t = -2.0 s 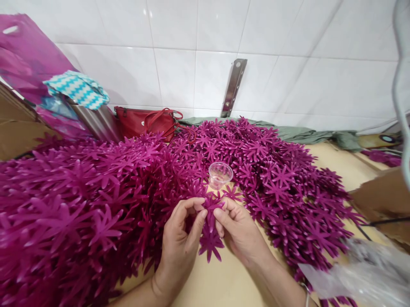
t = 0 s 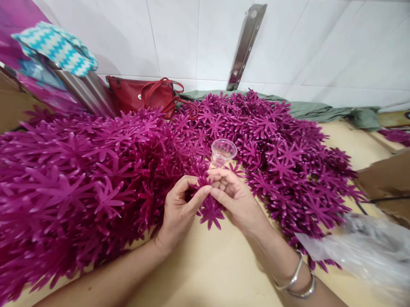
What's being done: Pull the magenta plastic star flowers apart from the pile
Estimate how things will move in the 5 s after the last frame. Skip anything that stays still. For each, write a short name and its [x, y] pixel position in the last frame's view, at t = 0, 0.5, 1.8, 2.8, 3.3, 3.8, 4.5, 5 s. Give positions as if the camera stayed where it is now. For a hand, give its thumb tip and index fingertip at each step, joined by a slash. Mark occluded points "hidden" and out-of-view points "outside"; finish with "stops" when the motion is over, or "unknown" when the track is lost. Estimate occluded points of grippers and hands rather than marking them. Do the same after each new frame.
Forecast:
left hand: [209, 186]/[204, 189] [206, 185]/[207, 190] [205, 185]/[206, 193] [218, 212]/[236, 208] [216, 212]/[224, 200] [234, 236]/[248, 214] [228, 213]/[229, 191] [212, 186]/[212, 183]
right hand: [209, 187]/[209, 179] [220, 179]/[217, 177] [212, 185]/[213, 187] [254, 162]/[245, 165] [220, 193]/[205, 186] [241, 192]/[234, 200] [282, 153]/[283, 147] [227, 179]/[229, 173]

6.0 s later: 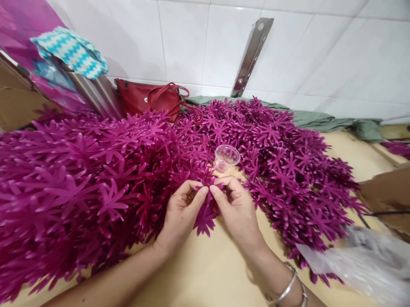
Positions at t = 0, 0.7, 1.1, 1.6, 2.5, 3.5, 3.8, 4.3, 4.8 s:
small stack of magenta star flowers: [209, 184] [209, 189] [205, 178] [203, 180] [200, 182] [197, 178] [189, 177] [190, 178] [193, 185]
left hand: [208, 188]/[205, 192] [204, 186]/[202, 189] [207, 182]/[201, 176] [191, 174]/[197, 177] [204, 182]/[200, 182] [200, 178]/[192, 181] [187, 173]/[186, 169] [190, 174]/[185, 167] [194, 196]/[187, 171]
right hand: [213, 185]/[213, 187] [214, 167]/[217, 160] [212, 163]/[218, 169] [191, 192]/[188, 177] [207, 182]/[208, 164] [225, 172]/[221, 172] [218, 173]/[217, 169] [209, 179]/[215, 178] [224, 176]/[214, 173]

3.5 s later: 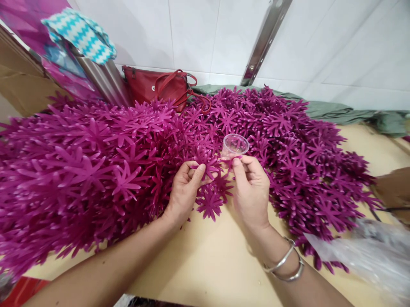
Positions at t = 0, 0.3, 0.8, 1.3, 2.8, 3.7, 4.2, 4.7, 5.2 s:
small stack of magenta star flowers: [205, 165] [197, 164] [197, 165] [203, 169] [204, 165] hidden hidden hidden hidden
left hand: [209, 165]/[200, 168] [195, 160]/[193, 157] [198, 161]/[193, 155] [203, 180]/[197, 156] [204, 160]/[199, 168] [238, 207]/[243, 200] unknown
right hand: [234, 160]/[229, 159] [227, 160]/[225, 156] [217, 166]/[223, 165] [233, 163]/[222, 161] [237, 153]/[228, 155] [220, 187]/[207, 177] [216, 182]/[206, 162] [250, 170]/[241, 162] [227, 177]/[231, 163]

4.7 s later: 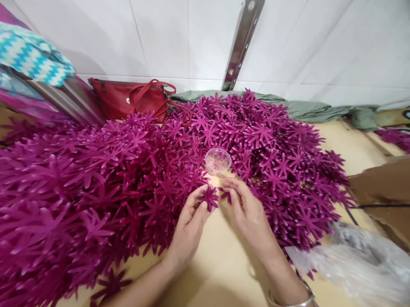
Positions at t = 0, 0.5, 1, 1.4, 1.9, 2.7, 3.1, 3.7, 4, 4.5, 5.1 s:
bunch of magenta star flowers: [209, 198] [208, 197] [212, 198] [212, 204] [214, 203] [210, 200] [207, 202] [198, 194] [197, 195] [202, 201] [208, 203]
single magenta star flower: hidden hidden hidden hidden hidden hidden hidden [224, 192] [223, 191] [223, 201] hidden
left hand: [206, 200]/[206, 186] [205, 195]/[201, 183] [211, 201]/[205, 184] [214, 203]/[209, 198] [218, 205]/[209, 197] [216, 204]/[210, 188] [209, 198]/[208, 192] [196, 193]/[190, 185] [194, 194]/[191, 185] [199, 206]/[193, 189] [209, 205]/[203, 186]
right hand: [233, 188]/[224, 179] [210, 199]/[214, 183] [217, 196]/[218, 197] [213, 199]/[212, 196] [217, 196]/[215, 198] [219, 194]/[217, 197] [221, 195]/[217, 191] [230, 187]/[231, 181] [227, 188]/[228, 181] [221, 192]/[221, 186] [229, 192]/[222, 183]

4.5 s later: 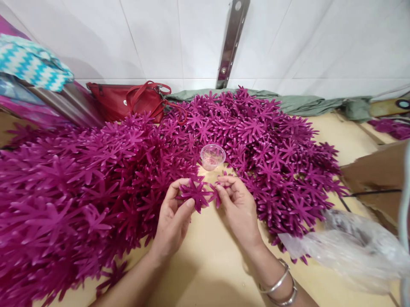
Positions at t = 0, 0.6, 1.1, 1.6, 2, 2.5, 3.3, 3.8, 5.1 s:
bunch of magenta star flowers: [196, 193] [203, 196] [206, 197] [200, 198] [199, 201] [200, 202] [202, 198] [200, 200] [213, 217]
left hand: [193, 197]/[188, 182] [203, 198]/[198, 180] [207, 200]/[205, 191] [198, 192]/[196, 189] [199, 193]/[199, 187] [203, 197]/[194, 200] [205, 197]/[201, 190] [195, 190]/[192, 188] [219, 229]/[225, 204]
right hand: [216, 185]/[215, 180] [222, 184]/[215, 176] [210, 190]/[210, 197] [226, 179]/[220, 188] [206, 192]/[204, 181] [202, 201]/[206, 187] [210, 190]/[210, 202] [228, 181]/[221, 184] [218, 190]/[213, 180]

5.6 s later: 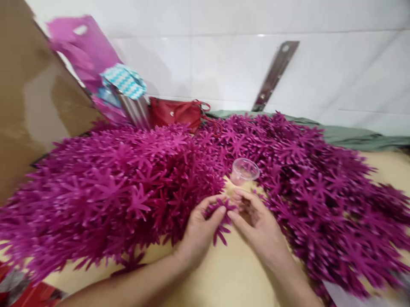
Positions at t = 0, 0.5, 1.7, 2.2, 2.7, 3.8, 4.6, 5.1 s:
bunch of magenta star flowers: [220, 218] [223, 218] [226, 217] [218, 208] [219, 210] [221, 209] [222, 215] [221, 211]
left hand: [233, 207]/[226, 199] [233, 210]/[224, 210] [230, 207]/[228, 211] [220, 196]/[219, 193] [223, 198]/[219, 201] [224, 198]/[221, 194] [227, 201]/[223, 202] [223, 194]/[221, 197]
right hand: [229, 210]/[233, 192] [235, 210]/[234, 209] [234, 206]/[235, 213] [248, 198]/[250, 194] [253, 199]/[246, 202] [248, 201]/[248, 192] [253, 199]/[251, 204] [248, 200]/[252, 193]

